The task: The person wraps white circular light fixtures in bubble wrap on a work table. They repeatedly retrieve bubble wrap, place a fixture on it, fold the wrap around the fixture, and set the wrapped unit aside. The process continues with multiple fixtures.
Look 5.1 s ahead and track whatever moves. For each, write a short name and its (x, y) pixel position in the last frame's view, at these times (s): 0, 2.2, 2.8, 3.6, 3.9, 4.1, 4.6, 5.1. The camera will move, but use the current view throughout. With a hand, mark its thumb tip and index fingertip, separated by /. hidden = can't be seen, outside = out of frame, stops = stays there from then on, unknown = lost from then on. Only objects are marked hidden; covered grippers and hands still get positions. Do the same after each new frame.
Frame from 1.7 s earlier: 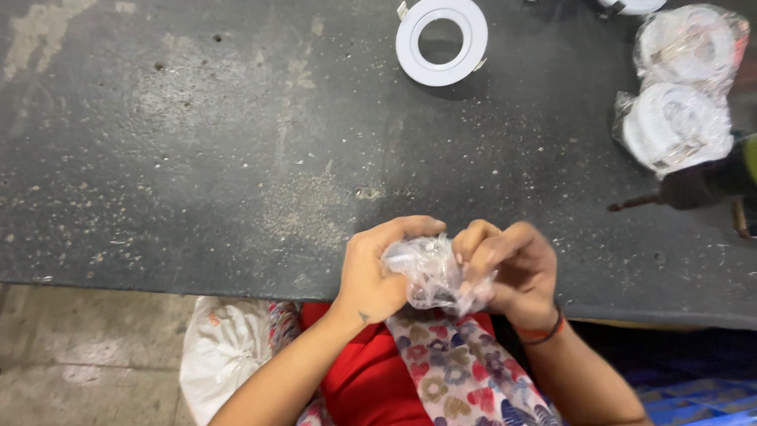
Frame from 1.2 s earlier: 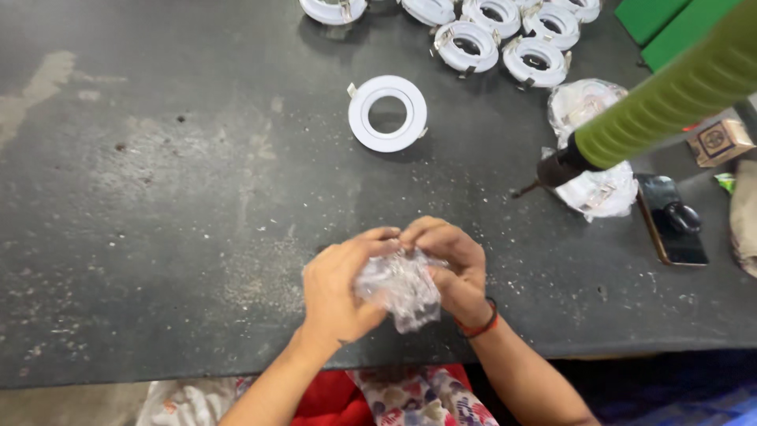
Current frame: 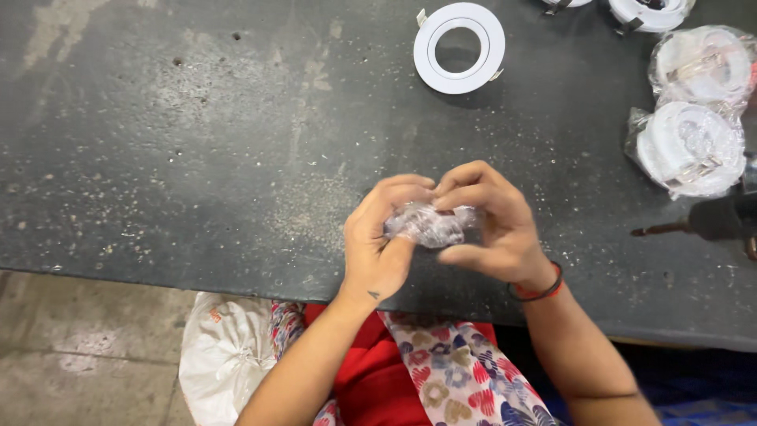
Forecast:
white ring fixture in clear wrap: (428, 225) hidden hidden (661, 221) stops
clear plastic wrap bag: hidden hidden (272, 379) (369, 206) (382, 228) (365, 203) (373, 201) (388, 150)
left hand: (414, 224)/(424, 195) (294, 381)/(286, 378) (279, 389)/(252, 389) (313, 209)/(289, 185) (331, 204)/(327, 190) (279, 196)/(270, 192) (272, 155)/(233, 143) (361, 204)/(362, 185)
right hand: (445, 241)/(450, 209) (589, 227)/(591, 224) (544, 222)/(542, 220) (432, 262)/(444, 261) (454, 261)/(468, 262) (456, 244)/(469, 232) (468, 186)/(471, 187) (455, 218)/(470, 219)

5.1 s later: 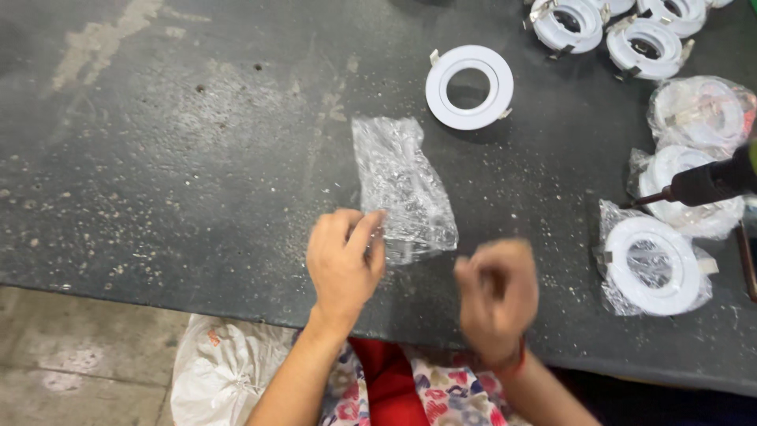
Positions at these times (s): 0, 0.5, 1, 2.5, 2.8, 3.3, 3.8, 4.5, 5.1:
white ring light fixture: (468, 88) (468, 88) (468, 88) (434, 248) (427, 216) (434, 213) (447, 208) (402, 173) (396, 184)
clear plastic wrap bag: (402, 189) (379, 185) (377, 214) (387, 166) (425, 165) (430, 180) (445, 169) (402, 190) (393, 191)
left hand: (375, 237)/(378, 221) (429, 308)/(443, 298) (357, 204)/(344, 165) (407, 194)/(422, 183) (457, 249)/(477, 232) (426, 265)/(411, 227) (411, 235)/(407, 222) (362, 258)/(359, 250) (347, 253)/(347, 247)
right hand: (463, 254)/(476, 256) (314, 203)/(348, 129) (425, 255)/(419, 209) (475, 241)/(450, 236) (478, 242)/(461, 219) (471, 222)/(457, 203) (480, 218)/(471, 195) (421, 186)/(430, 163) (387, 225)/(393, 206)

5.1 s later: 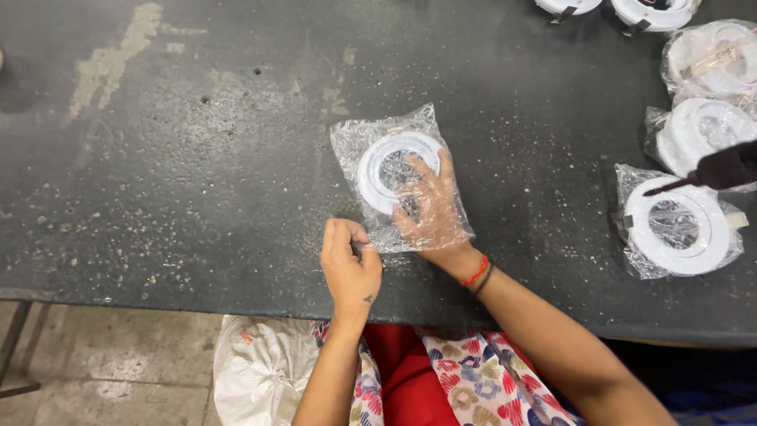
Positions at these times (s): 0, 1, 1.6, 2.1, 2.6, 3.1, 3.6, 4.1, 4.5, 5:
white ring light fixture: (402, 173) (380, 164) (440, 219) (443, 215) (453, 243) (458, 240) (456, 267) (684, 255) (692, 232) hidden
clear plastic wrap bag: (400, 180) (386, 182) (448, 200) (454, 218) (456, 242) (467, 243) (471, 267) (695, 250) (693, 232) hidden
left hand: (362, 245)/(361, 240) (361, 238)/(353, 185) (441, 231)/(444, 191) (445, 232)/(455, 183) (444, 240)/(466, 206) (452, 243)/(461, 210) (417, 292)/(432, 229) (315, 244)/(313, 234) (217, 280)/(218, 274) (180, 351)/(199, 357)
right hand: (398, 214)/(402, 194) (424, 224)/(424, 184) (501, 192)/(486, 181) (497, 248)/(503, 231) (471, 243)/(489, 223) (478, 242)/(478, 230) (464, 337)/(485, 306) (664, 339)/(680, 347) (679, 297)/(691, 289) unknown

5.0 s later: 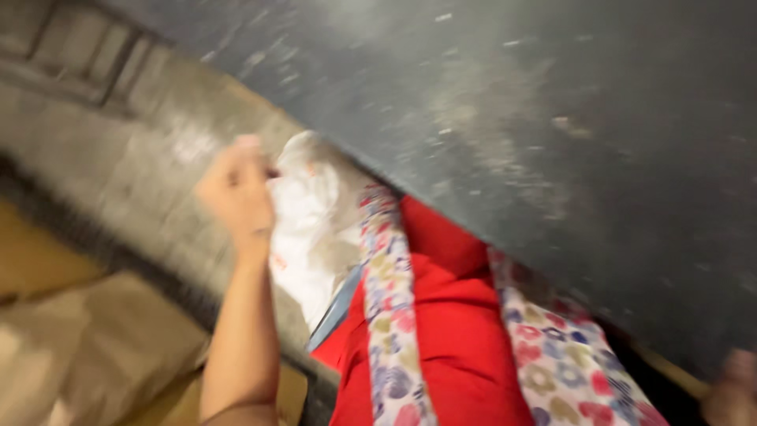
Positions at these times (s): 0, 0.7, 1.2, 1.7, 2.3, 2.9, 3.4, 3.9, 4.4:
clear plastic wrap bag: hidden hidden hidden hidden hidden (500, 186) (611, 76) (629, 136) (590, 25)
left hand: (254, 151)/(267, 165) (353, 253)/(344, 246) (343, 257)/(338, 251) (337, 241)/(336, 236) (313, 221)/(311, 235) (490, 137)/(494, 110) (526, 22)/outside (633, 213)/(694, 202) (655, 232)/(694, 231)

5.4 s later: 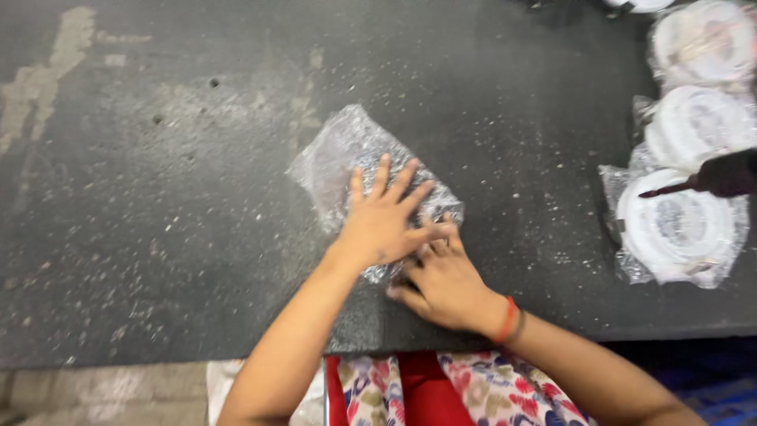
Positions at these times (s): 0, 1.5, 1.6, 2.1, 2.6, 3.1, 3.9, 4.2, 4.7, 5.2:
clear plastic wrap bag: (369, 183) (346, 140) (352, 149) (381, 162) (410, 172) (396, 143) (361, 174) (372, 197) (364, 199) (438, 225)
white ring light fixture: hidden (455, 192) (444, 230) (422, 258) (410, 211) (395, 176) (350, 157) (365, 181) (364, 195) (427, 251)
left hand: (441, 223)/(426, 175) (362, 150)/(366, 132) (378, 156)/(382, 142) (421, 204)/(417, 181) (436, 262)/(423, 227) (384, 236)/(361, 216) (332, 248)/(329, 247) (336, 276)/(353, 256) (378, 253)/(380, 211) (443, 297)/(425, 208)
right hand: (397, 284)/(398, 250) (474, 238)/(466, 204) (465, 278)/(454, 252) (437, 303)/(423, 276) (420, 262)/(422, 230) (397, 215)/(399, 182) (355, 201)/(351, 158) (409, 291)/(410, 251) (408, 248)/(400, 236) (470, 197)/(467, 184)

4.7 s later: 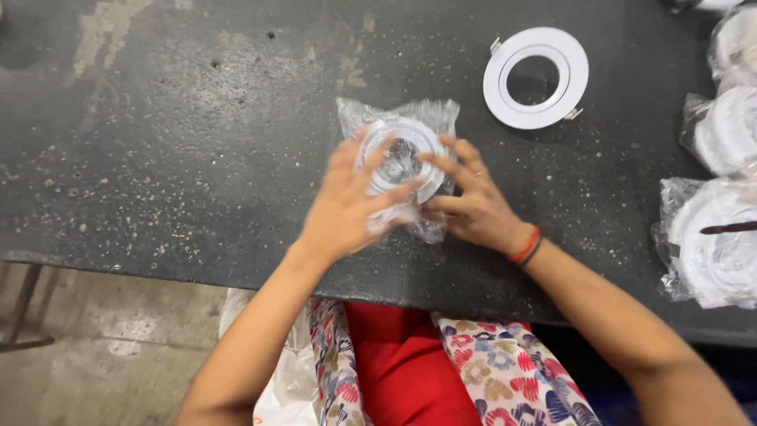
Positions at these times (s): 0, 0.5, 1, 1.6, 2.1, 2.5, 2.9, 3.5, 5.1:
clear plastic wrap bag: (400, 163) (472, 190) (441, 222) (475, 188) (480, 196) (472, 225) (459, 211) (456, 218) hidden
white ring light fixture: (400, 161) (457, 216) (439, 221) (472, 191) (476, 201) (468, 244) (458, 215) (450, 220) hidden
left hand: (406, 217)/(415, 174) (468, 259)/(461, 172) (432, 231)/(456, 188) (486, 213)/(488, 143) (477, 215)/(482, 183) (452, 209)/(457, 190) (452, 232)/(458, 201) (422, 242)/(421, 198) (302, 361)/(288, 358)
right hand: (434, 219)/(429, 204) (508, 165)/(506, 154) (467, 241)/(483, 223) (486, 202)/(504, 199) (499, 200)/(507, 178) (478, 222)/(490, 188) (469, 244)/(482, 221) (474, 243)/(500, 239) unknown

